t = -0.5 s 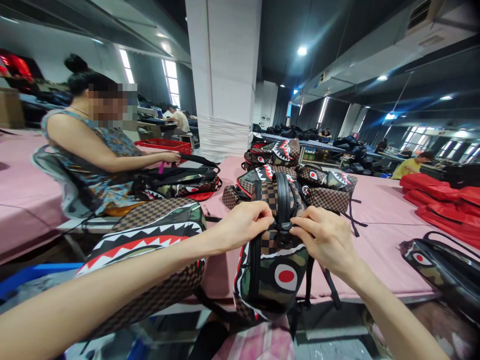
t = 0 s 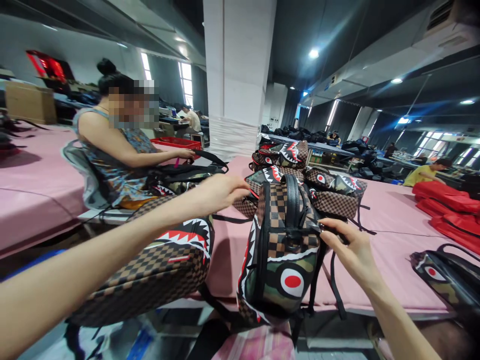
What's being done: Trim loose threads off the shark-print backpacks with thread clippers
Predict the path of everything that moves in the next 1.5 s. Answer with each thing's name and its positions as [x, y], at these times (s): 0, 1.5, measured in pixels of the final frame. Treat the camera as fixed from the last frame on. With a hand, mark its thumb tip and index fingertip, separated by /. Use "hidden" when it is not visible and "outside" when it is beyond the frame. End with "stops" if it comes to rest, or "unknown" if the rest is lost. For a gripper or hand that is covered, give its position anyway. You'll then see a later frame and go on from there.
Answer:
checkered camo shark-print backpack: [279, 250] [300, 269]
small black thread clippers: [315, 228] [358, 259]
right hand: [322, 230]/[317, 223] [346, 254]/[345, 243]

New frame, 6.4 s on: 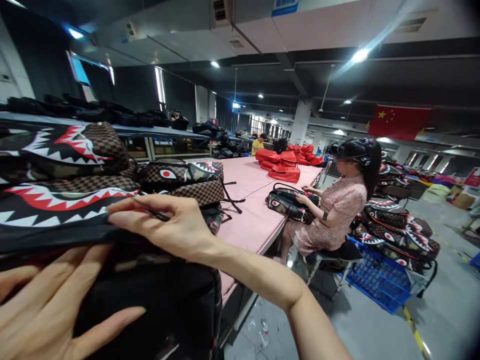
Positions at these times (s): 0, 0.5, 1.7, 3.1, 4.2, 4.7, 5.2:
checkered camo shark-print backpack: [131, 295] [58, 321] [51, 354] [82, 325] [62, 345] [65, 353] outside
small black thread clippers: [154, 212] [112, 206] hidden hidden [178, 232] [189, 234] [191, 233]
right hand: [117, 220]/[100, 205] [82, 182]/[119, 212] [67, 209]/[116, 215] [184, 197]/[184, 212] [147, 252]/[143, 246] [159, 254]/[156, 246] [142, 266]/[139, 262]

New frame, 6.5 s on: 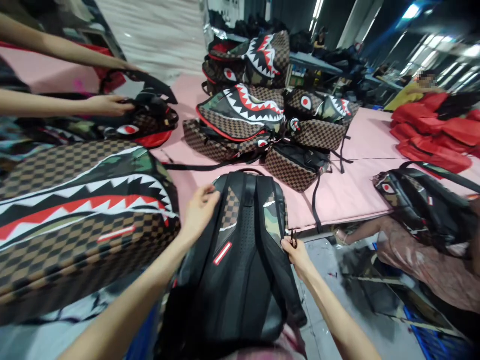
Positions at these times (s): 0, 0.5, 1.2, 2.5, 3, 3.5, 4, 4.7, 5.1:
checkered camo shark-print backpack: [240, 265] [246, 226] [243, 237] [243, 248] [234, 254] [233, 257] [235, 261] [237, 265] [236, 267]
small black thread clippers: [293, 239] [298, 197] [310, 212] [311, 217] [309, 229] [264, 194] [262, 246] [268, 246] [267, 252]
left hand: [222, 191]/[220, 184] [283, 162]/[288, 159] [290, 174]/[283, 174] unknown
right hand: [281, 238]/[287, 247] [288, 195]/[286, 195] [303, 211]/[294, 216] [301, 218]/[297, 220] [301, 226]/[305, 218] [270, 195]/[262, 193] [266, 236]/[265, 240] [272, 235]/[260, 232] [274, 241]/[259, 236]

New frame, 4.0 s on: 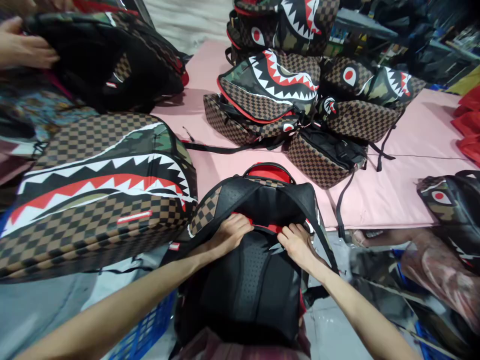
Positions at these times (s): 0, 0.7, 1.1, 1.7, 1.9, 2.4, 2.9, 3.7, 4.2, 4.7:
checkered camo shark-print backpack: [247, 260] [249, 265] [248, 265] [250, 257] [248, 256] [248, 254] [250, 255] [248, 260] [248, 261] [262, 221]
small black thread clippers: [277, 248] [284, 249] [282, 255] [276, 228] [266, 222] [261, 221] [265, 222] hidden hidden [357, 227]
left hand: [250, 228]/[253, 232] [264, 201]/[259, 208] [254, 227]/[252, 231] [253, 231]/[252, 235] [251, 229]/[254, 231] [251, 228]/[253, 230] [252, 228]/[249, 235] [254, 217]/[254, 222] [253, 213]/[257, 218] [273, 197]/[277, 192]
right hand: [283, 237]/[281, 241] [289, 238]/[276, 232] [290, 244]/[275, 236] [280, 225]/[274, 221] [266, 227]/[268, 219] [259, 224]/[259, 221] [265, 226]/[265, 223] [269, 216]/[269, 216] [277, 210]/[275, 208] [343, 229]/[341, 218]

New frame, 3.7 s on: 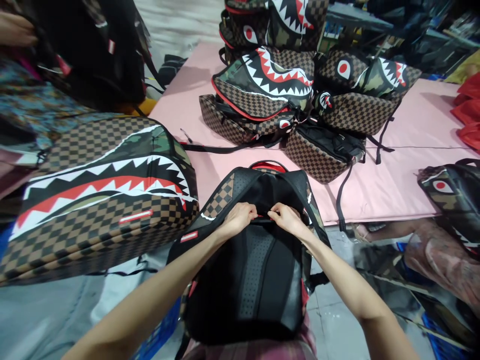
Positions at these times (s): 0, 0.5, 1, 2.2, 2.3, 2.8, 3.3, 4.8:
checkered camo shark-print backpack: [250, 255] [249, 256] [263, 218] [281, 210] [283, 210] [278, 212] [275, 214] [259, 240]
small black thread clippers: hidden hidden [355, 217] [280, 281] [279, 284] [312, 265] [342, 248] [267, 261]
left hand: [254, 213]/[255, 218] [253, 209]/[257, 213] [272, 193]/[276, 188] [265, 275]/[269, 255] [262, 276]/[268, 259] [254, 269]/[259, 255] [257, 225]/[243, 214] [237, 238]/[239, 227]
right hand: [269, 212]/[269, 211] [276, 204]/[275, 203] [342, 219]/[339, 209] [283, 282]/[277, 266] [276, 283]/[271, 271] [317, 263]/[311, 263] [336, 242]/[330, 235] [245, 262]/[245, 256]

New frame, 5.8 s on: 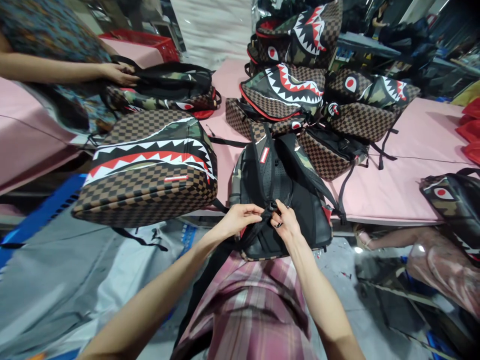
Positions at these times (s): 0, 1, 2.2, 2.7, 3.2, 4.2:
small black thread clippers: [277, 222] [275, 217] [284, 213] stops
right hand: [274, 199]/[279, 210] [274, 200]/[277, 211] [267, 217]/[271, 215] [271, 212]/[276, 212] [270, 210]/[278, 216] [271, 216]/[275, 213]

